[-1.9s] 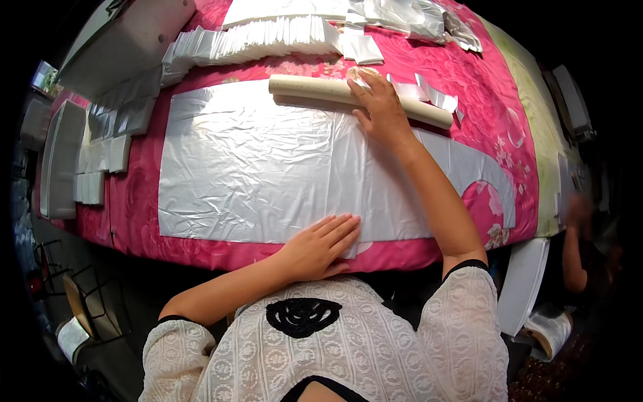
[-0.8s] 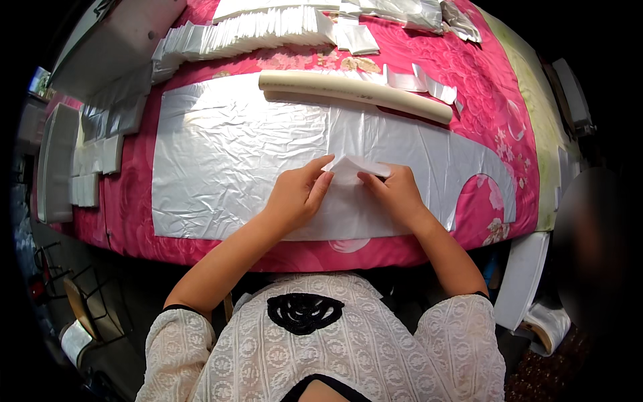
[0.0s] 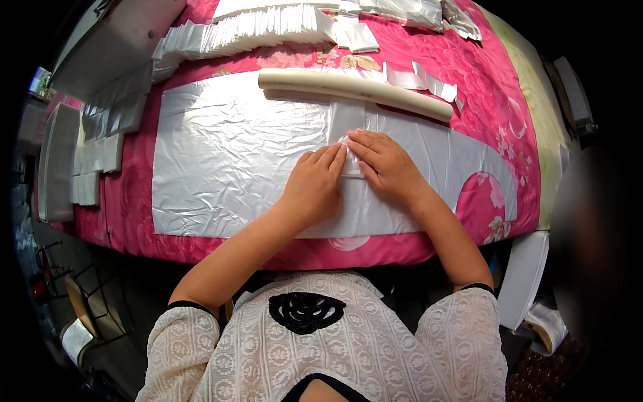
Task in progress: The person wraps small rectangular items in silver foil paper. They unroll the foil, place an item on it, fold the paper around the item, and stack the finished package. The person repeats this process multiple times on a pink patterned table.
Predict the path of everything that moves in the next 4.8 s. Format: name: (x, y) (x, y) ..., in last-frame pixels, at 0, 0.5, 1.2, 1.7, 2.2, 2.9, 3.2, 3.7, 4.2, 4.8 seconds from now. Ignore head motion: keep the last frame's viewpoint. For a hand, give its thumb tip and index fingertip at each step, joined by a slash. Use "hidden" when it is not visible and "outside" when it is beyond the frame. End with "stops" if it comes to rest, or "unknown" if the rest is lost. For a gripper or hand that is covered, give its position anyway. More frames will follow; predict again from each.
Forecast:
folded silvery plastic bag: (348, 143) (347, 189) (344, 158) (349, 156) (333, 164) (264, 218) (256, 176) (354, 31) (380, 35) (384, 37)
left hand: (331, 182)/(343, 148) (335, 219)/(346, 195) (325, 164)/(306, 126) (365, 200)/(341, 139) (285, 223)/(286, 199) (269, 223)/(252, 178) (253, 192)/(241, 164) (265, 195)/(258, 166) (263, 204)/(260, 178) (267, 208)/(264, 180)
right hand: (363, 162)/(352, 143) (364, 196)/(351, 191) (352, 159)/(361, 174) (354, 170)/(368, 176) (307, 174)/(311, 135) (272, 210)/(261, 189) (273, 184)/(267, 164) (364, 39)/(366, 33) (387, 41)/(394, 37) (358, 49)/(365, 45)

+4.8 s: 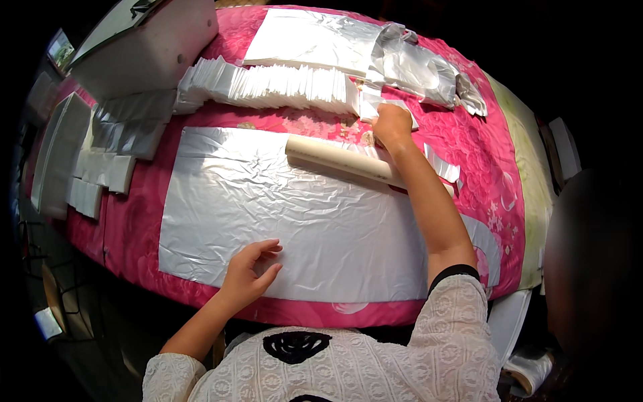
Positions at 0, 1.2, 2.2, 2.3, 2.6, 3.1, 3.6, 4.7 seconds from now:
folded silvery plastic bag: (376, 114) (314, 276) (311, 234) (308, 235) (310, 238) (307, 255) (307, 252) (309, 229)
left hand: (277, 267)/(276, 242) (302, 244)/(305, 236) (309, 300)/(302, 254) (303, 294)/(297, 256) (294, 288)/(298, 275) (305, 304)/(310, 282) (286, 272)/(297, 246) (329, 261)/(303, 206)
right hand: (374, 120)/(381, 116) (324, 263)/(317, 245) (325, 224)/(330, 192) (330, 252)/(324, 229) (329, 270)/(314, 258) (325, 271)/(313, 264) (327, 260)/(319, 250) (316, 240)/(324, 242)

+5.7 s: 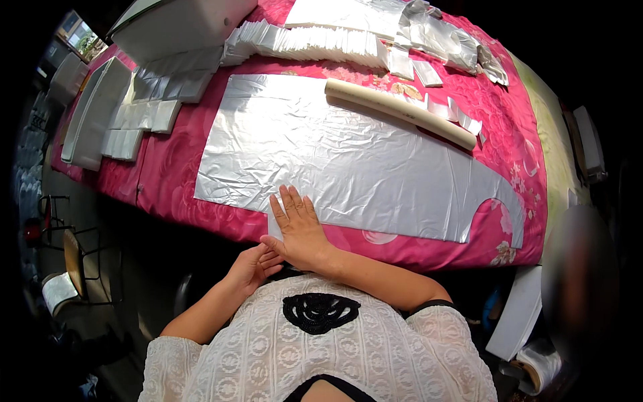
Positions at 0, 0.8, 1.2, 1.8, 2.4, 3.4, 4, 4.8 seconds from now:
cream plastic tube: (405, 110) (405, 110) (405, 110) (405, 110) (405, 110) (405, 110) (398, 141) (398, 168)
folded silvery plastic bag: (427, 73) (424, 69) (422, 67) (440, 58) (405, 64) stops
folded silvery plastic bag: (281, 223) (408, 66) (403, 74) (403, 74) hidden hidden hidden hidden
left hand: (268, 246)/(276, 247) (294, 221)/(297, 198) (291, 219)/(295, 197) (293, 222)/(297, 200) (294, 223)/(299, 201) (305, 222)/(314, 202) (322, 212)/(328, 184) unknown
right hand: (262, 238)/(273, 195) (411, 63)/(416, 63) (415, 70)/(424, 73) (438, 68)/(441, 73) (458, 134)/(466, 126) (528, 156)/(530, 153) (419, 183)/(421, 151) (509, 210)/(513, 204)

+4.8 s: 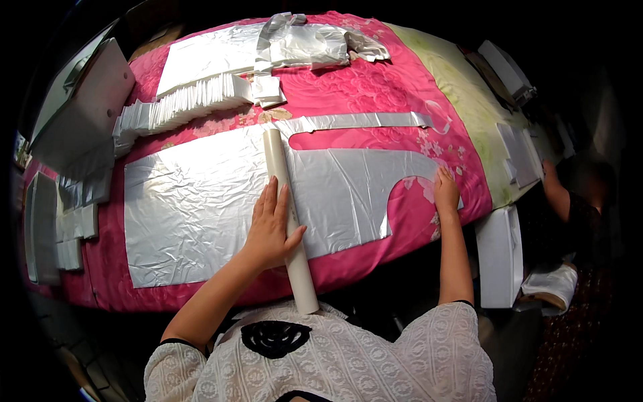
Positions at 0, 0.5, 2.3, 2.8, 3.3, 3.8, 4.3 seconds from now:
cream plastic tube: (284, 196) (287, 216) stops
silvery plastic bag with handles: (256, 201) (256, 201) (256, 201) (256, 198) (231, 197) (208, 207) (229, 204)
right hand: (435, 175)/(438, 167) (327, 211)/(334, 205) (281, 144)/(286, 160) (415, 88)/(404, 83) (154, 208)/(165, 174) (232, 177)/(219, 167) (336, 117)/(336, 112)

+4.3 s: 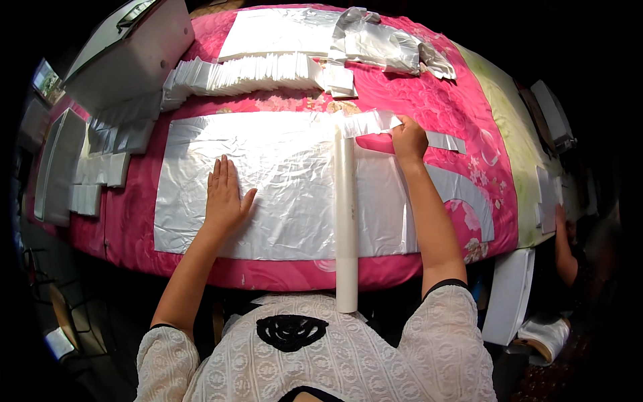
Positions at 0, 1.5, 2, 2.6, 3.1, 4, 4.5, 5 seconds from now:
cream plastic tube: (346, 213) (180, 196) (243, 186) (265, 249) (263, 251) (299, 211) (299, 213) (383, 151)
silvery plastic bag with handles: (276, 184) (181, 184) (249, 162) (283, 222) (277, 228) (319, 188) (313, 187) (314, 192)
left hand: (250, 190)/(230, 161) (198, 278)/(177, 254) (235, 258)/(232, 233) (231, 300)/(257, 290) (226, 311)/(253, 299) (288, 256)/(297, 225) (310, 293)/(319, 247) (311, 292)/(324, 254)
right hand: (403, 125)/(403, 121) (168, 208)/(174, 168) (218, 183)/(234, 168) (322, 135)/(327, 134) (313, 165)/(320, 171) (332, 132)/(338, 137) (320, 187)/(318, 167) (385, 171)/(386, 148)

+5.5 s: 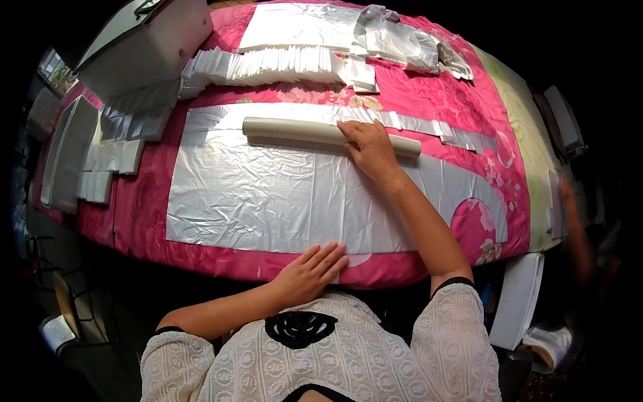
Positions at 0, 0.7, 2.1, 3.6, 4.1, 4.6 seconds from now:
silvery plastic bag with handles: (329, 189) (330, 213) (332, 177) (333, 186) (329, 185) (265, 232)
left hand: (326, 283)/(343, 258) (316, 275)/(327, 248) (321, 219)/(325, 206) (341, 207)/(325, 163) (337, 215)/(311, 165) (247, 279)/(254, 282)
right hand: (347, 147)/(339, 126) (344, 231)/(330, 218) (348, 200)/(337, 177) (337, 190)/(347, 201) (349, 196)/(356, 182) (238, 246)/(245, 207)

